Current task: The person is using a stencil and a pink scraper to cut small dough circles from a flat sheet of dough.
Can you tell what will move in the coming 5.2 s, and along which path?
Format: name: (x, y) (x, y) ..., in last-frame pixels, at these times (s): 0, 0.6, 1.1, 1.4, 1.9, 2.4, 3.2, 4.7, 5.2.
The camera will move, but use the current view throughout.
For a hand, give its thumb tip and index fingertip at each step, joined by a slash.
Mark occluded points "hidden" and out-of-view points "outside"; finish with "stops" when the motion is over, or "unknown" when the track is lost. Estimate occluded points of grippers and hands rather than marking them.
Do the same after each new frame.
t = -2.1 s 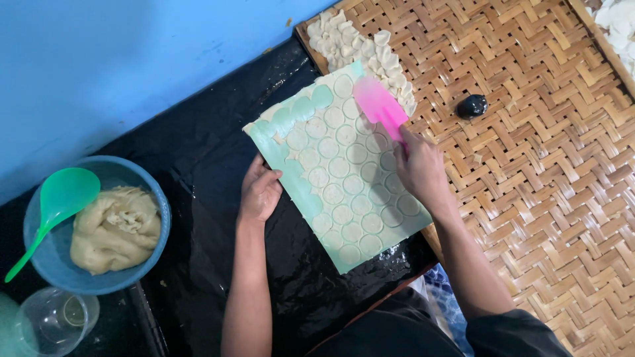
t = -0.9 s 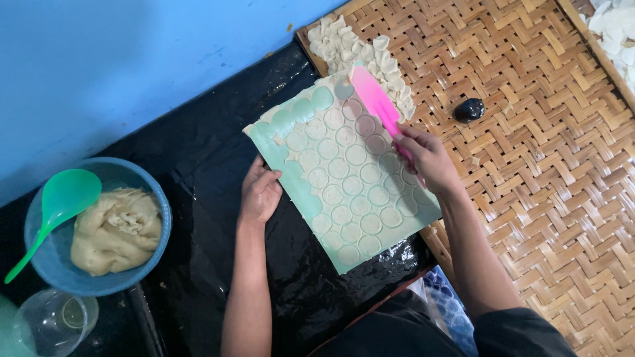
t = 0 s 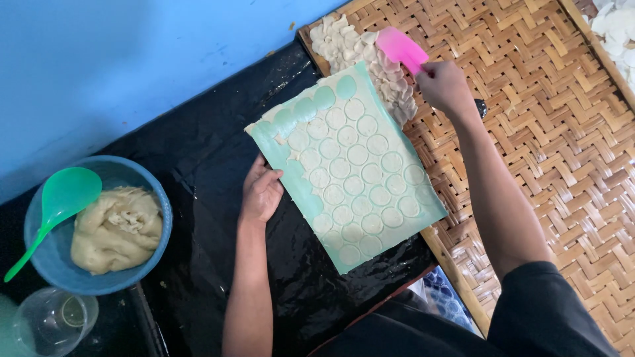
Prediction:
pink scraper: (405, 52) (413, 34) (393, 124) (395, 126) (389, 129) (383, 129) (405, 64) (390, 104) (380, 134)
small dough circle: (354, 109) (354, 109) (354, 109) (354, 109) (354, 109) (355, 110) (378, 37) (357, 37) (357, 37)
right hand: (418, 74)/(417, 80) (430, 74)/(432, 54) (411, 159)/(413, 141) (411, 161)/(412, 143) (404, 162)/(406, 149) (403, 162)/(402, 152) (422, 97)/(413, 92) (408, 139)/(411, 124) (398, 165)/(400, 152)

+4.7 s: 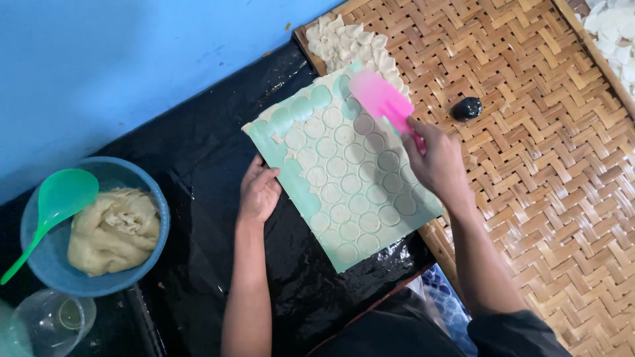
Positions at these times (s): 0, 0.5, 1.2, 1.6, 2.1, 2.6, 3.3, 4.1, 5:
pink scraper: (386, 101) (376, 131) (370, 134) (364, 133) (385, 96) (377, 24) (385, 10) (441, 113) (354, 145)
green sheet with flat dough: (338, 166) (337, 166) (337, 168) (336, 167) (338, 167) (338, 167) (338, 168) (303, 172) (285, 172)
small dough circle: (332, 117) (332, 117) (332, 117) (335, 116) (355, 71) (347, 11) (343, 23) (343, 23) hidden
left hand: (276, 170)/(277, 142) (276, 170)/(276, 142) (277, 170)/(277, 143) (276, 170)/(276, 142) (275, 169)/(275, 141) (275, 169)/(274, 141) (275, 171)/(274, 144) (244, 188)/(255, 173) (229, 185)/(240, 195)
right hand: (405, 136)/(408, 120) (395, 163)/(397, 149) (390, 165)/(389, 151) (387, 164)/(385, 152) (408, 133)/(401, 127) (390, 44)/(393, 41) (411, 33)/(404, 15) (448, 163)/(454, 145) (372, 180)/(374, 160)

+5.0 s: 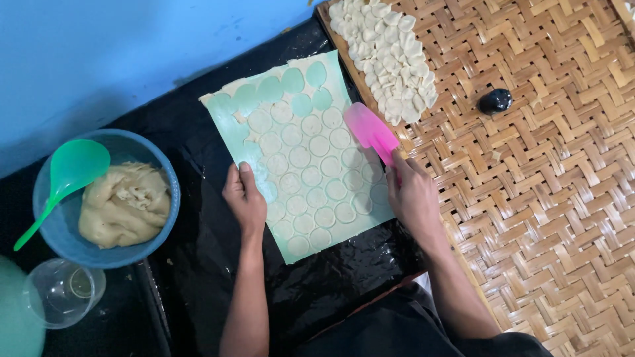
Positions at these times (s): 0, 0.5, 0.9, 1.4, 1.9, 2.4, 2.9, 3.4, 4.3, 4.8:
pink scraper: (374, 134) (370, 133) (362, 137) (390, 125) (471, 113) (480, 118) (386, 143) (384, 147) (373, 152) (437, 114)
small dough circle: (332, 118) (332, 118) (336, 116) (363, 99) (452, 85) (440, 93) stops
small dough circle: (340, 138) (340, 138) (340, 138) (340, 138) (340, 138) (340, 138) (340, 138) (340, 138) (348, 135) (421, 87)
left hand: (244, 165)/(253, 176) (245, 166)/(254, 171) (242, 165)/(252, 170) (242, 165)/(253, 166) (244, 166)/(253, 176) (244, 163)/(254, 173) (244, 152)/(252, 163) (241, 154)/(253, 155) (242, 154)/(253, 151) (245, 153)/(255, 156)
right hand: (390, 172)/(394, 151) (387, 169)/(388, 153) (383, 171)/(385, 158) (409, 167)/(401, 158) (477, 152)/(481, 142) (486, 154)/(493, 141) (407, 182)/(408, 162) (405, 182)/(407, 163) (398, 185)/(397, 171) (449, 159)/(446, 148)

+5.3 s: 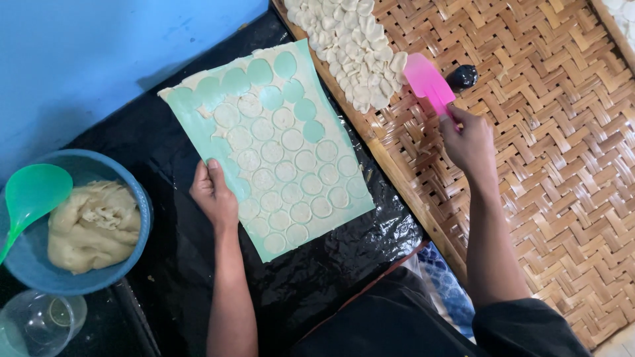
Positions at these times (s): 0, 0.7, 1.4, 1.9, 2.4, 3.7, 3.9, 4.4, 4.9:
pink scraper: (431, 84) (413, 86) (324, 129) (319, 129) (315, 130) (424, 64) (429, 64) (385, 76) (318, 131)
small dough circle: (284, 119) (284, 119) (284, 119) (284, 119) (279, 119) (392, 45) stops
right hand: (444, 117)/(450, 107) (429, 127)/(433, 109) (347, 162)/(347, 144) (344, 163)/(342, 148) (345, 157)/(343, 144) (435, 95)/(440, 87) (439, 96)/(444, 85) (407, 121)/(408, 99) (344, 165)/(342, 146)

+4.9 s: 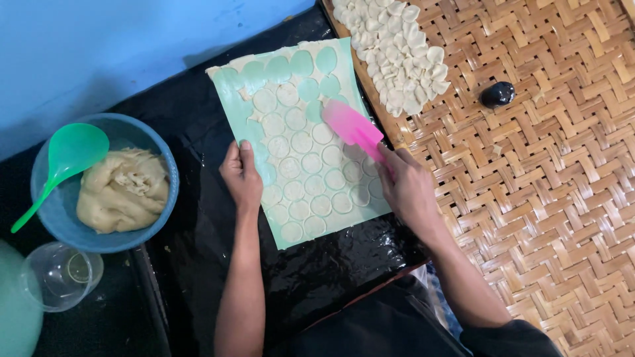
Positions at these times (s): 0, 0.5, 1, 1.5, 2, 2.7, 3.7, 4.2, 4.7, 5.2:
pink scraper: (355, 128) (362, 138) (360, 141) (357, 140) (463, 63) (475, 55) (341, 143) (342, 142) (343, 149) (344, 148)
small dough circle: (322, 134) (322, 134) (322, 134) (322, 128) (439, 41) (430, 39) stops
right hand: (377, 166)/(376, 147) (386, 172)/(386, 154) (387, 172)/(384, 155) (392, 173)/(382, 162) (472, 101)/(475, 93) (482, 95)/(487, 75) (369, 176)/(367, 155) (369, 176)/(367, 158) stops

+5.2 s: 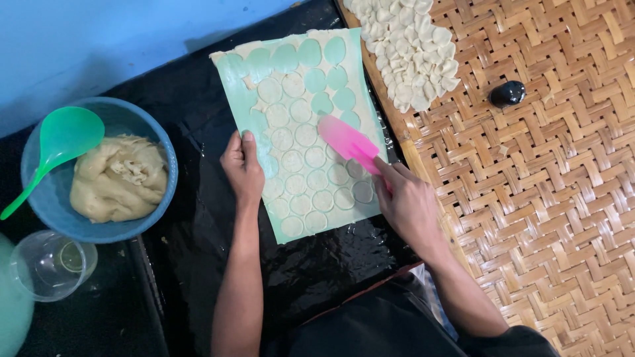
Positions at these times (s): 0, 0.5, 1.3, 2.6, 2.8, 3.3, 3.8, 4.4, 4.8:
pink scraper: (351, 144) (368, 132) (340, 147) (471, 40) (476, 43) (398, 83) (335, 144) (353, 157) (353, 160)
small dough circle: (306, 135) (306, 135) (303, 136) (444, 20) (437, 20) stops
small dough circle: (338, 151) (338, 151) (338, 151) (338, 151) (338, 151) (338, 151) (338, 151) (338, 151) (322, 149)
left hand: (248, 134)/(256, 126) (248, 134)/(256, 125) (248, 135)/(257, 127) (254, 132)/(263, 135) (254, 132)/(264, 138) (252, 134)/(260, 126) stops
right hand: (376, 178)/(375, 158) (392, 172)/(394, 153) (370, 175)/(371, 160) (482, 72)/(487, 63) (485, 75)/(491, 66) (420, 123)/(424, 108) (362, 179)/(362, 161) (383, 185)/(382, 167) (384, 186)/(381, 171)

